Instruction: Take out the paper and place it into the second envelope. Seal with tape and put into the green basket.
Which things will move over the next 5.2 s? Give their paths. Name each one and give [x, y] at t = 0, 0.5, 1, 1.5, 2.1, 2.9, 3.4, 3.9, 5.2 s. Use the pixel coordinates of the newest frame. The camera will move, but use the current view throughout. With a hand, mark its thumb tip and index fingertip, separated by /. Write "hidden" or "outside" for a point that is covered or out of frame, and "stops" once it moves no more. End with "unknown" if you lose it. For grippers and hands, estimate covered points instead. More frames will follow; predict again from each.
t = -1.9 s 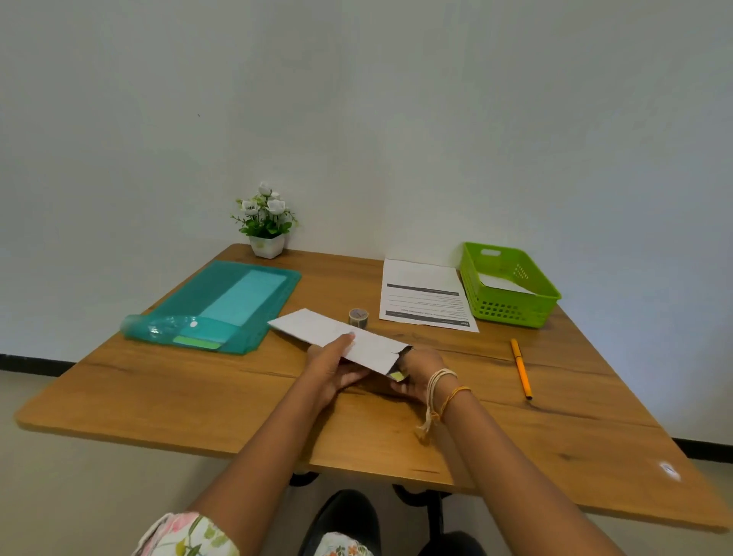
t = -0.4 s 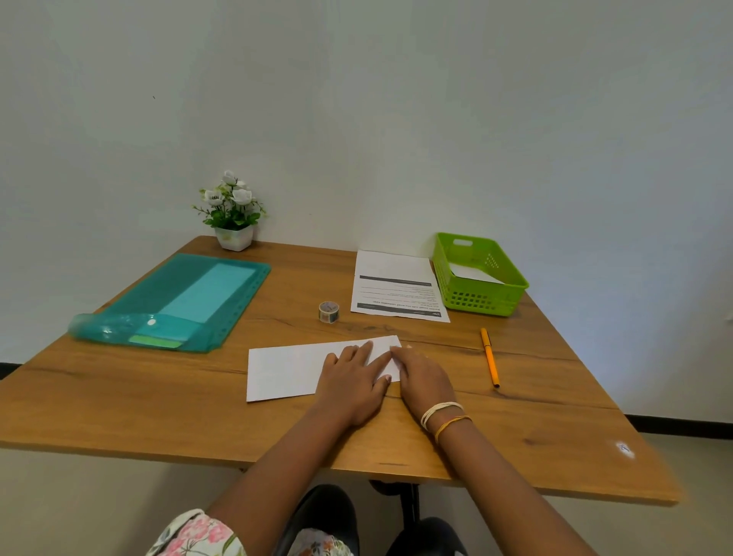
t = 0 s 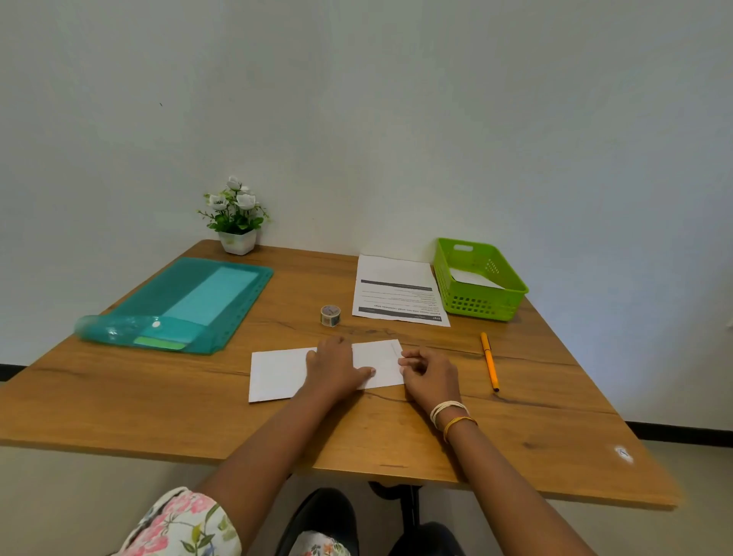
white envelope: [326, 370] [329, 382] [330, 358] [357, 266] [340, 356] [322, 367] stops
left hand: [374, 366]/[352, 340] [368, 358]/[358, 342] [406, 311]/[402, 312] [316, 243]/[325, 242] [261, 338]/[258, 344] [316, 341]/[313, 328] [341, 322]/[344, 309] [344, 331]/[341, 327] [344, 327]/[328, 316]
right hand: [403, 368]/[400, 354] [407, 358]/[406, 353] [401, 313]/[392, 307] [377, 307]/[378, 310] [396, 350]/[400, 346] [338, 317]/[324, 307] [352, 321]/[349, 317] [348, 321]/[348, 312] [364, 318]/[363, 313]

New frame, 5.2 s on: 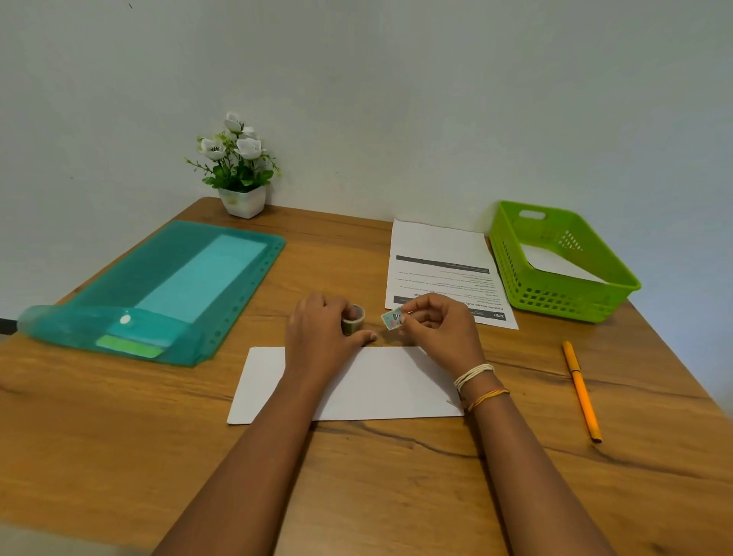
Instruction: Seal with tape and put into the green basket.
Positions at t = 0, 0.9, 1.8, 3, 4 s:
stamp-like piece of tape: [393, 319] [439, 359] [438, 359] [439, 360] [428, 356]
left hand: [376, 328]/[354, 311] [439, 385]/[424, 345] [437, 384]/[438, 353] [428, 377]/[429, 340] [430, 380]/[414, 339]
right hand: [404, 318]/[402, 311] [443, 350]/[441, 348] [447, 344]/[441, 341] [446, 390]/[436, 361] [440, 383]/[453, 342]

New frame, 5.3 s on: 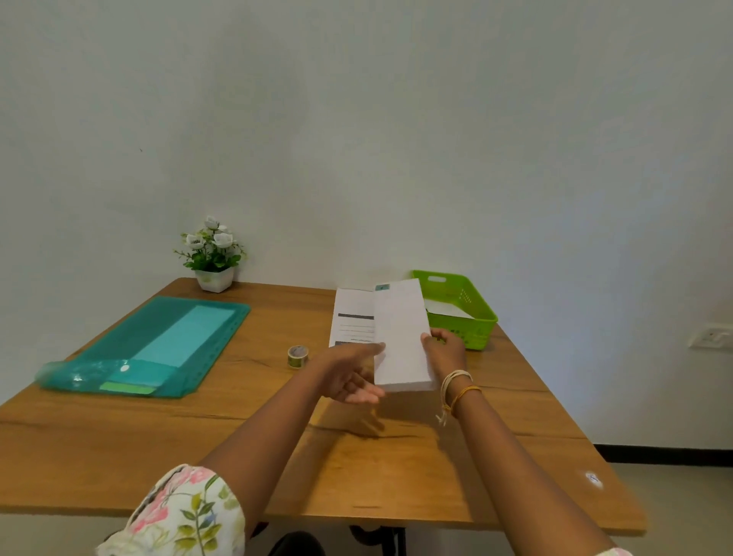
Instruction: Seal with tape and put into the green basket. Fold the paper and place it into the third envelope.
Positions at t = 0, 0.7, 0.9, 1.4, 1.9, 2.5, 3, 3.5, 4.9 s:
white envelope: [402, 335] [444, 292] [447, 292] [447, 302] [450, 309] stops
stamp-like piece of tape: [383, 288] [428, 270] hidden hidden hidden hidden hidden hidden hidden
printed sheet of paper: [357, 318] [357, 318] [357, 318] [357, 318] [357, 318] [357, 318] [357, 318] [372, 328] [309, 420]
left hand: [387, 346]/[377, 380] [437, 318]/[431, 318] [435, 311]/[430, 312] [436, 306]/[432, 303] [382, 338]/[388, 335] [301, 396]/[308, 376] [306, 393]/[302, 368] [305, 393]/[302, 369] [237, 389]/[250, 366]
right hand: [422, 337]/[419, 335] [458, 311]/[454, 305] [460, 304]/[460, 303] [451, 315]/[461, 314] [426, 340]/[422, 332] [338, 389]/[343, 373] [340, 376]/[351, 365] [340, 345]/[343, 343] [358, 376]/[358, 392]

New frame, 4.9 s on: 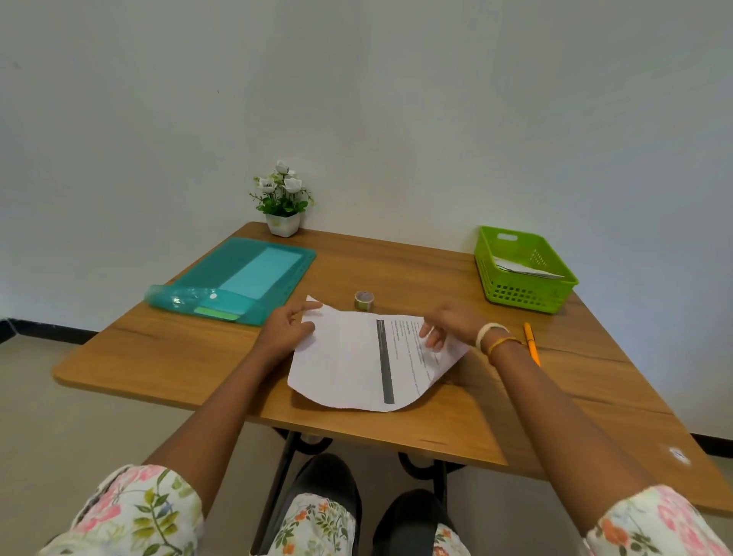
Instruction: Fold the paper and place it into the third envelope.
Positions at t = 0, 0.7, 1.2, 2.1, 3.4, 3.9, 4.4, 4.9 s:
small roll of patterned tape: [364, 302] [430, 296] [451, 299] stops
printed sheet of paper: [376, 359] [381, 353] [380, 348] [377, 349] [393, 341] [403, 339] [395, 346] [387, 343]
left hand: [310, 324]/[321, 304] [308, 322]/[320, 314] [311, 316]/[314, 312] [296, 304]/[299, 296] [317, 325]/[322, 328] [344, 320]/[355, 315] [380, 343]/[373, 324] [355, 335]/[352, 315]
right hand: [424, 324]/[424, 339] [436, 300]/[434, 300] [371, 337]/[387, 313] [418, 338]/[441, 303] [374, 352]/[374, 336] [375, 340]/[373, 344] [403, 341]/[403, 327] [381, 338]/[395, 324]

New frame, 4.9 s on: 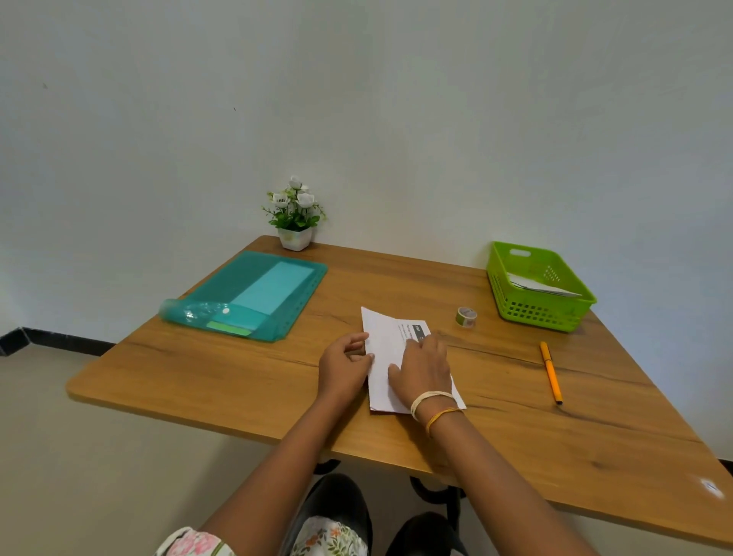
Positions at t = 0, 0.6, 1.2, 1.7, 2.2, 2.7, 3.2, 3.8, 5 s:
printed sheet of paper: [401, 361] [414, 350] [414, 360] [408, 351] [412, 354] [410, 355] [408, 355] [433, 346] [433, 345]
left hand: [369, 353]/[365, 332] [394, 361]/[401, 341] [405, 373]/[404, 345] [397, 359]/[396, 333] [389, 355]/[377, 326] [376, 350]/[367, 323] [376, 351]/[363, 324] [370, 359]/[359, 333] [241, 336]/[256, 328]
right hand: [395, 357]/[409, 342] [421, 348]/[422, 339] [428, 358]/[420, 338] [409, 360]/[412, 335] [433, 359]/[449, 337] [440, 359]/[447, 335] [412, 361]/[421, 336] [424, 347]/[437, 323] [269, 330]/[276, 317]

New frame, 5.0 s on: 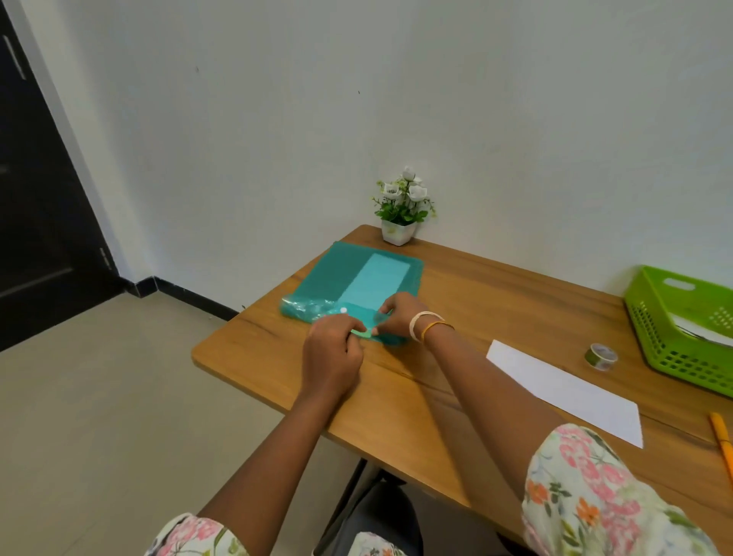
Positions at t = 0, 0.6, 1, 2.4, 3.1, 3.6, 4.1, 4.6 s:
teal plastic folder: [357, 287] [377, 308] [374, 309] [381, 302] [358, 297] stops
white envelope: [373, 287] [373, 287] [397, 302] [524, 277] [459, 348] [495, 332] [471, 345] [469, 336]
left hand: [348, 335]/[363, 328] [370, 339]/[363, 313] [358, 329]/[355, 325] [381, 346]/[389, 322] [384, 344]/[387, 331] [477, 352]/[478, 346] [458, 329]/[483, 347] [471, 335]/[488, 343]
right hand: [371, 331]/[378, 317] [441, 364]/[447, 368] [418, 350]/[423, 337] [594, 247]/[586, 233] [484, 390]/[474, 386] [534, 381]/[521, 369] [489, 390]/[482, 378] [481, 374]/[479, 363]

